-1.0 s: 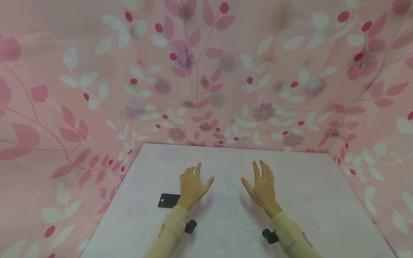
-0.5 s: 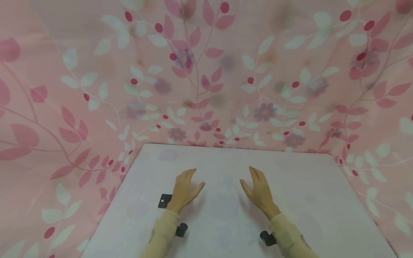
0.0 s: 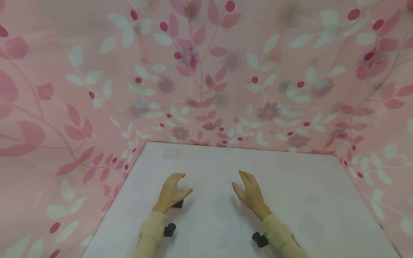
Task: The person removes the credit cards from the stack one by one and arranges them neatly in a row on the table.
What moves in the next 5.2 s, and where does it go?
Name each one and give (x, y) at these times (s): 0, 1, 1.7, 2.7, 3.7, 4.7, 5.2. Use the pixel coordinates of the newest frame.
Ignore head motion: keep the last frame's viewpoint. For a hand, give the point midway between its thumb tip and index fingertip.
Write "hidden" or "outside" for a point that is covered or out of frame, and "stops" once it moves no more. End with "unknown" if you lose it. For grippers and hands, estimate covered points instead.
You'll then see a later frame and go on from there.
black credit card: (177, 204) (177, 204) (177, 204) (173, 199) (173, 199) (174, 196) (182, 194)
left hand: (187, 184) (164, 197) (165, 200) (165, 201) (165, 201) (166, 198) (172, 196)
right hand: (235, 179) (199, 189) (180, 196) (175, 203) (175, 202) (176, 200) (184, 197)

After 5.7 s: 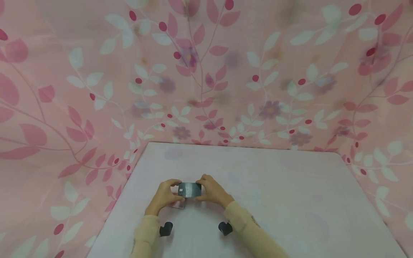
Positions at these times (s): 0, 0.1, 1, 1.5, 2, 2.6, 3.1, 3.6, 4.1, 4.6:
black credit card: (190, 190) (190, 189) (205, 185) (212, 184) (222, 183) (233, 180) (240, 180) (251, 180) (263, 182) (274, 184)
left hand: (181, 192) (182, 191) (196, 186) (204, 185) (214, 184) (225, 181) (232, 180) (243, 181) (254, 183) (266, 184)
right hand: (194, 193) (194, 192) (208, 188) (217, 187) (226, 186) (238, 183) (245, 182) (257, 183) (269, 185) (282, 187)

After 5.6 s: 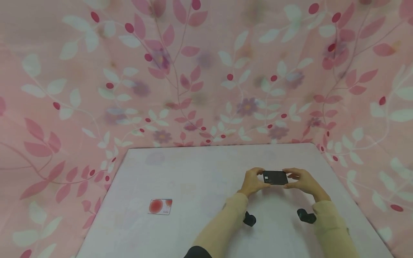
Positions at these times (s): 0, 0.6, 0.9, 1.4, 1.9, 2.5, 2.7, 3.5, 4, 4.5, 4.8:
black credit card: (276, 178) (281, 180) (281, 184) (282, 187) (279, 188) stops
left hand: (268, 179) (275, 181) (276, 185) (275, 190) (273, 191) (270, 191) stops
right hand: (283, 179) (289, 183) (289, 186) (289, 190) (287, 191) stops

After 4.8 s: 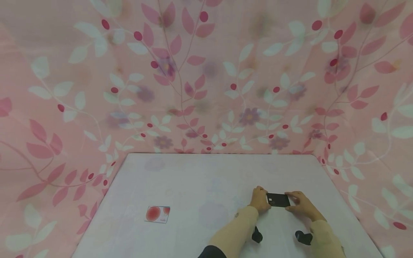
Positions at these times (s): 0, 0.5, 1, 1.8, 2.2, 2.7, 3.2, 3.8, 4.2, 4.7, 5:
left hand: (269, 201) (269, 202) (262, 200) (252, 202) (243, 204) (233, 204) (222, 201) (213, 201) (202, 202) (188, 205) (181, 206)
right hand: (286, 203) (286, 202) (285, 201) (271, 205) (258, 207) (247, 208) (238, 205) (227, 202) (220, 203) (210, 205) (204, 205)

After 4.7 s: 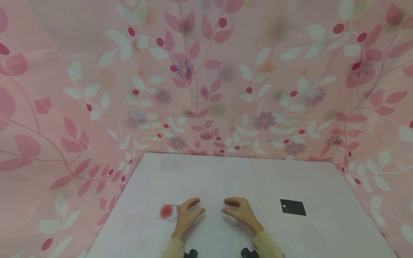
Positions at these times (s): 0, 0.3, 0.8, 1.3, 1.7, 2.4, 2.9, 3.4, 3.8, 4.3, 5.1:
left hand: (200, 205) (193, 206) (182, 205) (170, 205) (164, 206) (161, 208) (164, 211) stops
right hand: (223, 206) (216, 206) (205, 208) (198, 210) (193, 210) (184, 211) (181, 213) (177, 215) stops

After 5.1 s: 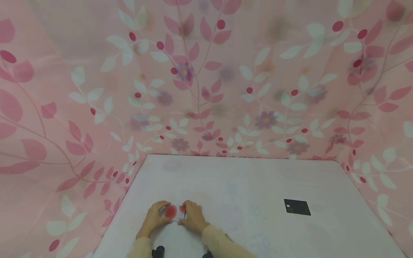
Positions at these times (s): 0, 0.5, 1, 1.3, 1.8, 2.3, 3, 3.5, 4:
white credit card with red circles: (175, 212) (175, 213) (178, 213) (177, 213) (179, 211) (180, 211) (184, 213) (188, 211) (192, 211)
left hand: (169, 214) (169, 215) (169, 216) (169, 216) (170, 214) (171, 215) (175, 216) (179, 215) (183, 214)
right hand: (178, 217) (178, 216) (181, 215) (182, 215) (185, 213) (186, 213) (191, 214) (195, 212) (198, 211)

